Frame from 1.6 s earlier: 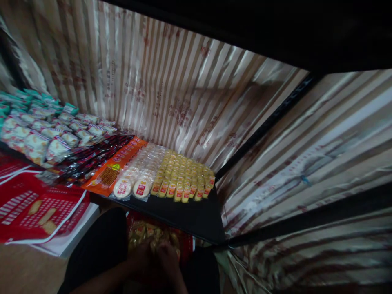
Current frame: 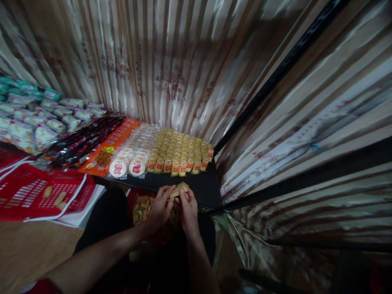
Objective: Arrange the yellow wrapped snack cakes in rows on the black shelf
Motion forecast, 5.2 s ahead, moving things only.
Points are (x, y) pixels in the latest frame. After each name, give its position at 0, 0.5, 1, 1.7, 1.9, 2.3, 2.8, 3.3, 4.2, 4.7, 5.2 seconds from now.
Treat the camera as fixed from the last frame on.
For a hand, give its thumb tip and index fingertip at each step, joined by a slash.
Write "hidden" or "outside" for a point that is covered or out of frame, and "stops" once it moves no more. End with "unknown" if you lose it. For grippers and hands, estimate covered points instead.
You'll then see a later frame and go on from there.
yellow wrapped snack cake with red label: (178, 190) (187, 191) (190, 188) (196, 191) (203, 179) (214, 170) (215, 159) (212, 155) stops
left hand: (171, 198)/(175, 187) (181, 200)/(186, 188) (187, 184)/(184, 191) (196, 181)/(190, 189) (198, 175)/(199, 179) (200, 188)/(206, 185) (198, 188)/(203, 184) (199, 187)/(203, 184) (199, 187)/(204, 184) (199, 187)/(203, 184) (205, 181)/(211, 177)
right hand: (181, 190)/(182, 187) (195, 188)/(193, 184) (195, 190)/(200, 181) (194, 194)/(197, 183) (202, 185)/(205, 179) (213, 171)/(216, 171) (213, 161)/(217, 159) (211, 160)/(213, 157) stops

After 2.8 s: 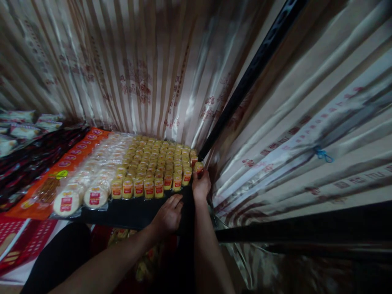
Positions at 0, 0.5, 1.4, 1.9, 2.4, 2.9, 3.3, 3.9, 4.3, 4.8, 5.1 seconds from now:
yellow wrapped snack cake with red label: (198, 169) (195, 163) stops
left hand: (178, 212)/(185, 205) (179, 210)/(184, 204) (179, 210)/(185, 204) (179, 210)/(185, 204) (185, 203)/(191, 195) (197, 190)/(199, 177) stops
right hand: (196, 172)/(201, 168) (194, 170)/(197, 166) (193, 167)/(196, 165) (195, 168)/(194, 166) (196, 168)/(195, 166) (193, 168)/(193, 166) (195, 168)/(196, 165) (194, 169)/(195, 164) (194, 166)/(194, 163) (196, 162)/(194, 160) (194, 162)/(194, 160)

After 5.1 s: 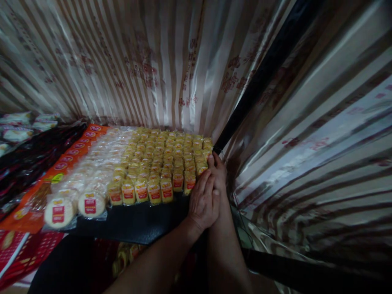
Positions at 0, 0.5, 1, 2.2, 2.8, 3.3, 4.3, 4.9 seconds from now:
left hand: (216, 193)/(215, 177) (215, 192)/(216, 179) (214, 192)/(215, 178) (217, 197)/(220, 183) (215, 195)/(219, 184) (214, 194)/(217, 181) (216, 197)/(220, 183) (217, 197)/(222, 183)
right hand: (209, 156)/(209, 154) (209, 158)/(208, 149) (210, 157)/(211, 157) (207, 165)/(211, 155) (207, 161)/(212, 156) (207, 160)/(209, 159) (220, 160)/(210, 161) (225, 159)/(215, 159)

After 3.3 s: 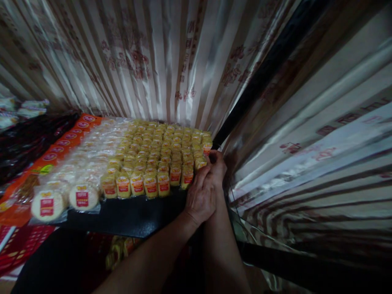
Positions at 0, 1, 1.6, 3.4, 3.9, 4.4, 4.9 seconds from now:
right hand: (206, 154)/(208, 154) (219, 154)/(209, 155) (224, 153)/(214, 153) unknown

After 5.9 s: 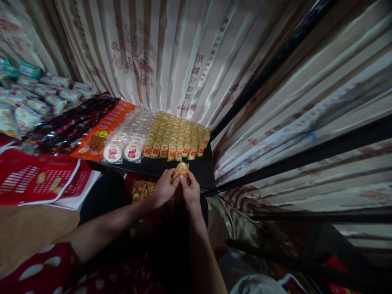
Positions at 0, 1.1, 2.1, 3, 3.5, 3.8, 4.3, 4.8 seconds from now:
yellow wrapped snack cake with red label: (180, 171) (189, 155) stops
left hand: (177, 178)/(178, 171) (181, 173)/(188, 164) (184, 170)/(186, 160) (153, 200)/(155, 196) unknown
right hand: (181, 175)/(182, 169) (190, 158)/(193, 154) (188, 159)/(185, 156) (155, 194)/(151, 191) unknown

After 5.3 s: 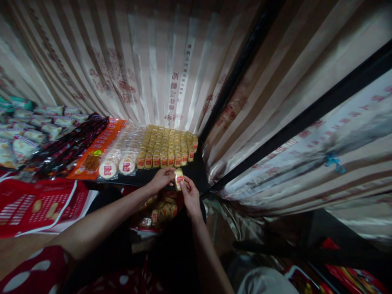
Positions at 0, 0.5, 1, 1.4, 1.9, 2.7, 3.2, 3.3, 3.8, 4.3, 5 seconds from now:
yellow wrapped snack cake with red label: (179, 179) (184, 173) (189, 172) (200, 164) (202, 153) (196, 151) stops
left hand: (178, 176)/(178, 171) (177, 171)/(177, 171) (188, 177)/(186, 172) (191, 174)/(194, 166) (197, 170)/(198, 161) (194, 170)/(195, 161) (194, 170)/(196, 160) (194, 171)/(196, 160) (195, 170)/(197, 160) (186, 191)/(189, 184) (152, 199)/(152, 198)
right hand: (181, 182)/(182, 177) (187, 180)/(194, 170) (195, 171)/(197, 168) (202, 163)/(206, 159) (204, 153)/(207, 149) (198, 151)/(199, 150) (197, 154)/(195, 151) (197, 155)/(196, 151) (198, 156)/(195, 152) (186, 176)/(184, 173) (154, 199)/(152, 199)

